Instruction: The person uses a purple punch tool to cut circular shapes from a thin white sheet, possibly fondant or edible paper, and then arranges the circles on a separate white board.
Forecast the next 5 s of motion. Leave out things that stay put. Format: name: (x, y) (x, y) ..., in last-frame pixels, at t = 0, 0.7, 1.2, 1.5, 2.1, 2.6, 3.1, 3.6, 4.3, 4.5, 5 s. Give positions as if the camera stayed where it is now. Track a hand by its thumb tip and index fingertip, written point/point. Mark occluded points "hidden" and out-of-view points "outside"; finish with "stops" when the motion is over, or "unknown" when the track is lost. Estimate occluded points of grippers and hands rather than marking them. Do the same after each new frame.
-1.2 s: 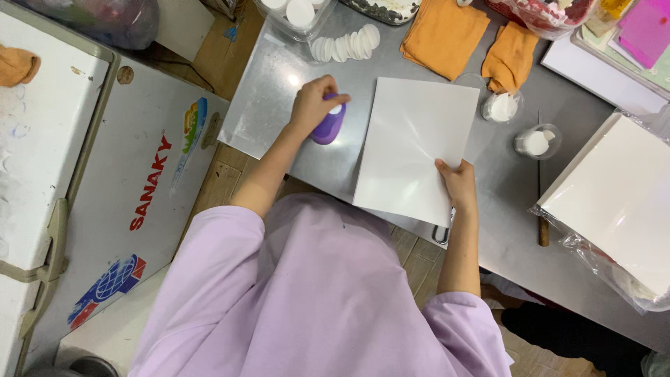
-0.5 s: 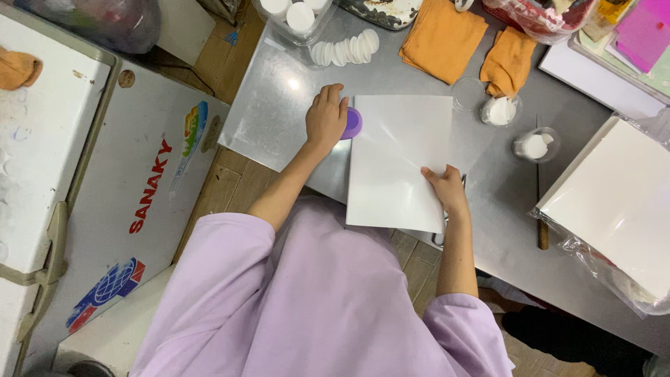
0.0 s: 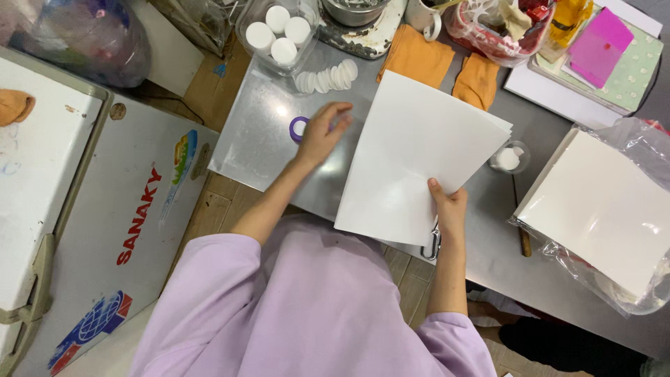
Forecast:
purple circle punch: (301, 129) (301, 129) (301, 129) (301, 129) (317, 133) (319, 128) (323, 125) (325, 115) (328, 118) (325, 125) (323, 133)
thin stack of white sheets: (414, 159) (394, 157) (393, 171) (388, 163) (384, 179) (365, 179) (357, 184) (357, 181) (355, 185) (359, 178) (357, 175)
left hand: (348, 119)/(348, 108) (352, 146)/(348, 134) (350, 156)/(348, 151) (339, 152)/(337, 140) (321, 104)/(314, 98) (316, 99)/(316, 100) (323, 95)/(317, 100) (317, 97)/(315, 105) (322, 102)/(319, 100) (324, 106)/(318, 97) (318, 104)/(315, 96)
right hand: (432, 180)/(433, 176) (425, 179)/(431, 173) (416, 181)/(423, 177) (406, 177)/(412, 173) (409, 169)/(411, 170) (385, 168)/(388, 170) (375, 170)/(376, 171) (373, 169)/(375, 171) (376, 173)/(376, 174) (381, 168)/(381, 169) (377, 167)/(378, 168)

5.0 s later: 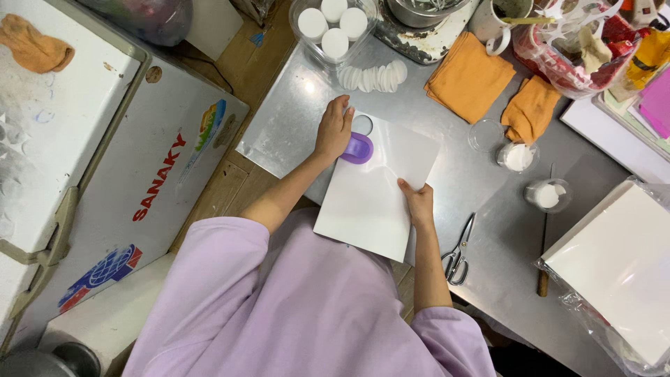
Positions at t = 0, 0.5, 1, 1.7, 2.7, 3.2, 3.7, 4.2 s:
purple circle punch: (353, 148) (355, 147) (354, 145) (355, 158) (352, 157) (349, 159) (347, 173) (348, 170)
thin stack of white sheets: (377, 185) (377, 185) (376, 185) (386, 171) (381, 176) (380, 177) (387, 164) (387, 164)
left hand: (350, 110)/(348, 99) (350, 110)/(349, 101) (344, 110)/(347, 110) (356, 122)/(350, 111) (347, 121)/(349, 120) (343, 126)/(345, 122) (348, 140)/(345, 121) (348, 133)/(344, 118)
right hand: (400, 181)/(400, 181) (400, 180)/(401, 181) (401, 178)/(400, 179) (409, 168)/(410, 169) (405, 169)/(405, 171) (406, 170)/(406, 172) (411, 162)/(412, 162) (410, 162)/(411, 163)

